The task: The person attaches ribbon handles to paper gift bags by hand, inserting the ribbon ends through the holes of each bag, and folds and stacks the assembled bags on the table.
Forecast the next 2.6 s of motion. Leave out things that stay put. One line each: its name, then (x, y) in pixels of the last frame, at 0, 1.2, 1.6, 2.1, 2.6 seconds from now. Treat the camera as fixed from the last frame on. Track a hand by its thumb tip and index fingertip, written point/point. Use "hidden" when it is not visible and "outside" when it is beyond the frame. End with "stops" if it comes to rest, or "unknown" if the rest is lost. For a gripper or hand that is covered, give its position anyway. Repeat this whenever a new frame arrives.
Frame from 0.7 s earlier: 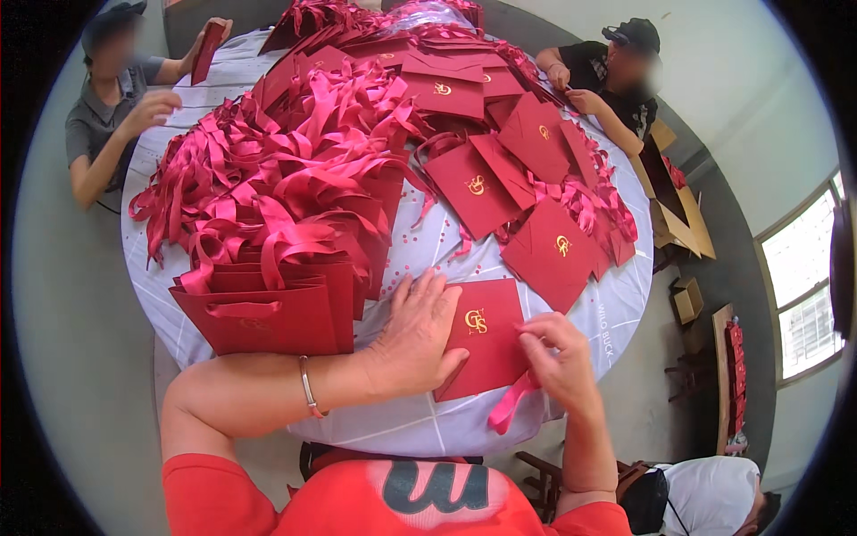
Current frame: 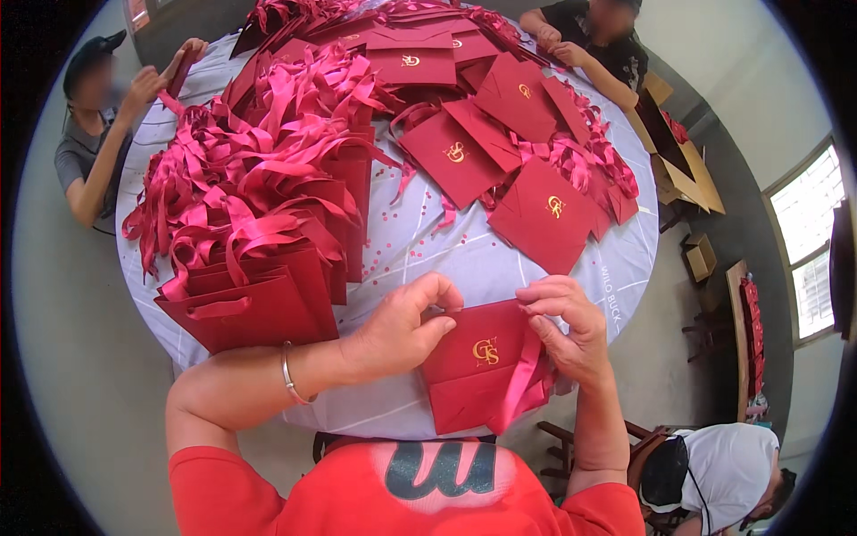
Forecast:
red paper gift bag with gold logo: (485, 364) (449, 392) (447, 392) (445, 397) (443, 399)
pink satin ribbon: (520, 378) (497, 393) (569, 384) (490, 358) (483, 369)
left hand: (451, 321)/(454, 304) (463, 350)/(464, 333) (461, 344)/(457, 336) (460, 345)/(470, 350) (462, 348)/(470, 354)
right hand: (532, 318)/(534, 310) (518, 326)/(518, 322) (585, 306)/(580, 307) (497, 362)/(501, 354) (487, 374)/(497, 367)

